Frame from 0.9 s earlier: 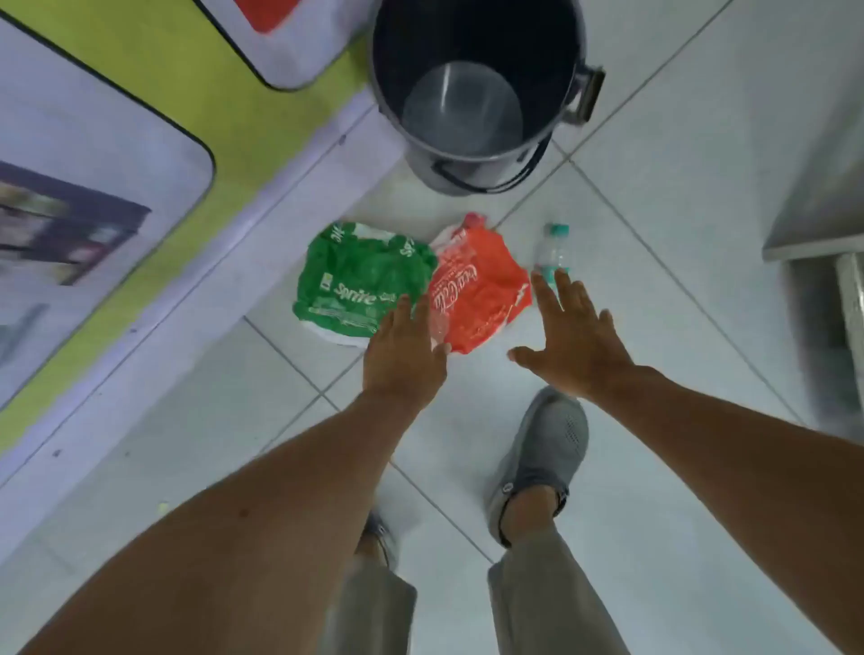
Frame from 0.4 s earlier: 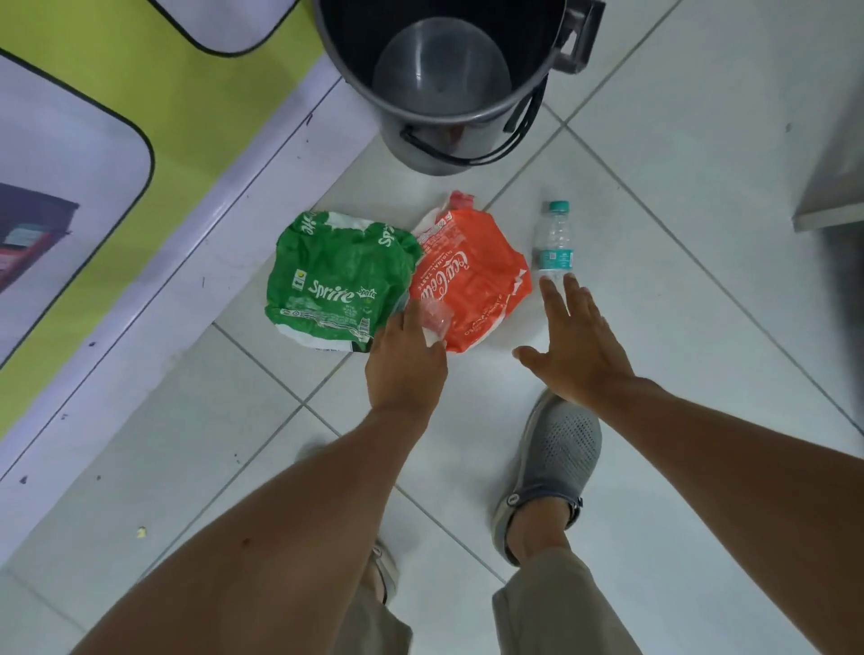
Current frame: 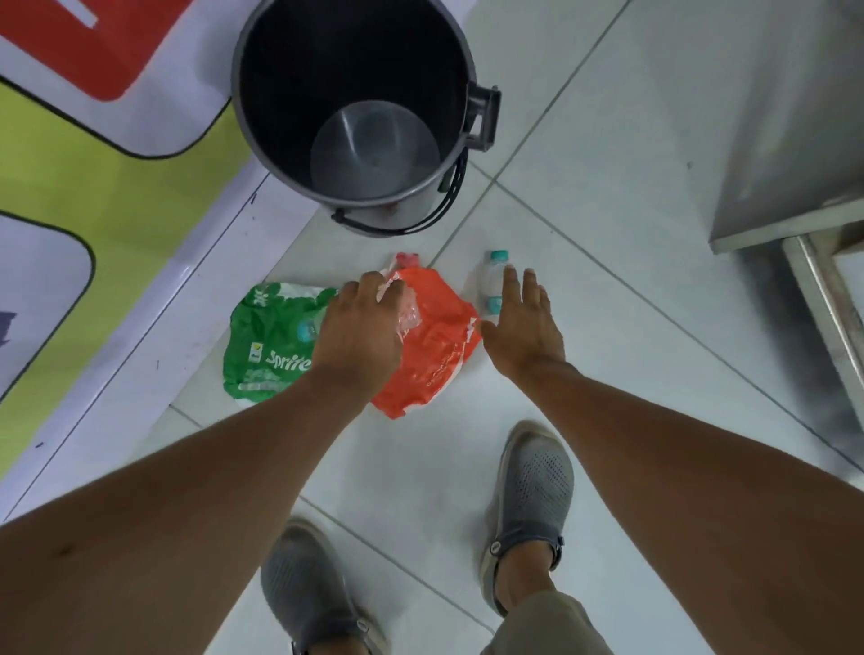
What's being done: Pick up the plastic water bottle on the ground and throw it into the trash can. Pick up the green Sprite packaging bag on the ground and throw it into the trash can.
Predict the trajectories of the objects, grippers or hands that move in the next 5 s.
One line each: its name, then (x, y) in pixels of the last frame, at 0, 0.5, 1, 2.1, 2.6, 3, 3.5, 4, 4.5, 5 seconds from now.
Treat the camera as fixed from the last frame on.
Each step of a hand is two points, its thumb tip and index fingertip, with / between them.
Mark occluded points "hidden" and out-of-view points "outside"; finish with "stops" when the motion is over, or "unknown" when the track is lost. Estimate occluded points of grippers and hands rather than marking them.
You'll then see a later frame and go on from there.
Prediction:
small clear water bottle with teal cap: (495, 286) (507, 307) (429, 164) (344, 151) (344, 151) (344, 151) (344, 151) (344, 151) hidden hidden
small clear water bottle with teal cap: (371, 317) (370, 323) (314, 268) (353, 182) (388, 131) (388, 131) (388, 131) (388, 131) hidden hidden
green Sprite packaging bag: (283, 343) (283, 343) (283, 343) (283, 343) (283, 343) (283, 343) (295, 353) (268, 362) (249, 131) (308, 58)
left hand: (383, 338)/(392, 288) (375, 350)/(387, 297) (285, 266)/(268, 164) (376, 182)/(417, 75) (258, 282)/(263, 197) (263, 372)/(241, 314) (289, 372)/(286, 340) (212, 394)/(222, 338) (161, 177)/(164, 102) (251, 58)/(248, 11)
right hand: (477, 314)/(514, 266) (506, 348)/(523, 302) (458, 206)/(453, 122) (501, 322)/(498, 231) (478, 328)/(456, 236) (342, 393)/(326, 323) (342, 373)/(319, 329) (341, 389)/(306, 351) (409, 185)/(336, 61) (398, 172)/(357, 70)

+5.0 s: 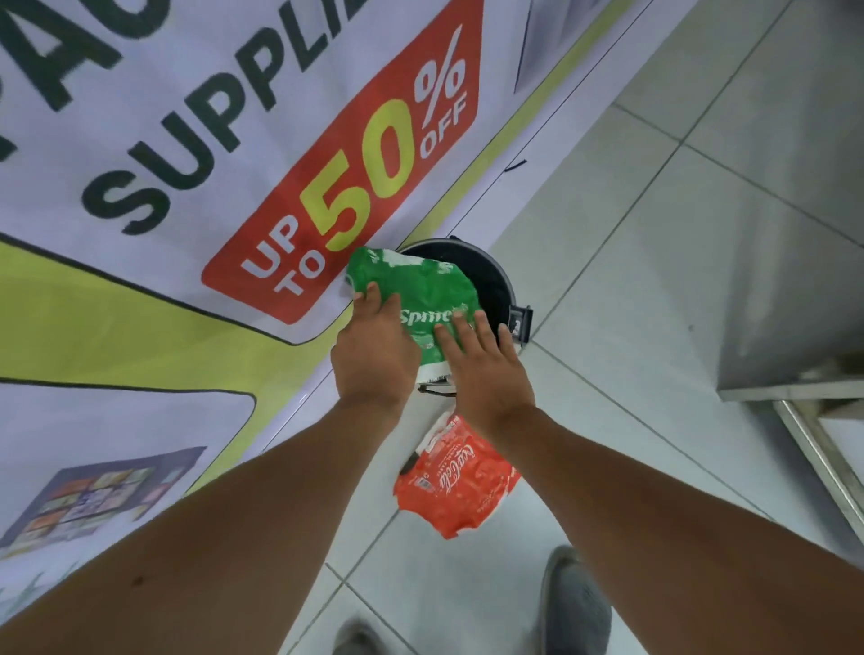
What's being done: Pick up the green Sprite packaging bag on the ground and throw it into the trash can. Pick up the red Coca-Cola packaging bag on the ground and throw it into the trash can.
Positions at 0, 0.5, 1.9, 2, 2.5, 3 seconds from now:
green Sprite packaging bag: (416, 311) (439, 317) stops
red Coca-Cola packaging bag: (456, 475) (456, 475) (465, 493) (466, 495) (440, 341) (440, 318)
left hand: (392, 329)/(390, 299) (450, 359)/(441, 316) (445, 494)/(434, 478) (446, 495)/(433, 475) (390, 343)/(392, 310) (408, 287)/(401, 269)
right hand: (466, 374)/(444, 319) (498, 420)/(498, 359) (486, 490)/(492, 466) (490, 491)/(496, 466) (489, 347)/(484, 302) (407, 383)/(431, 316)

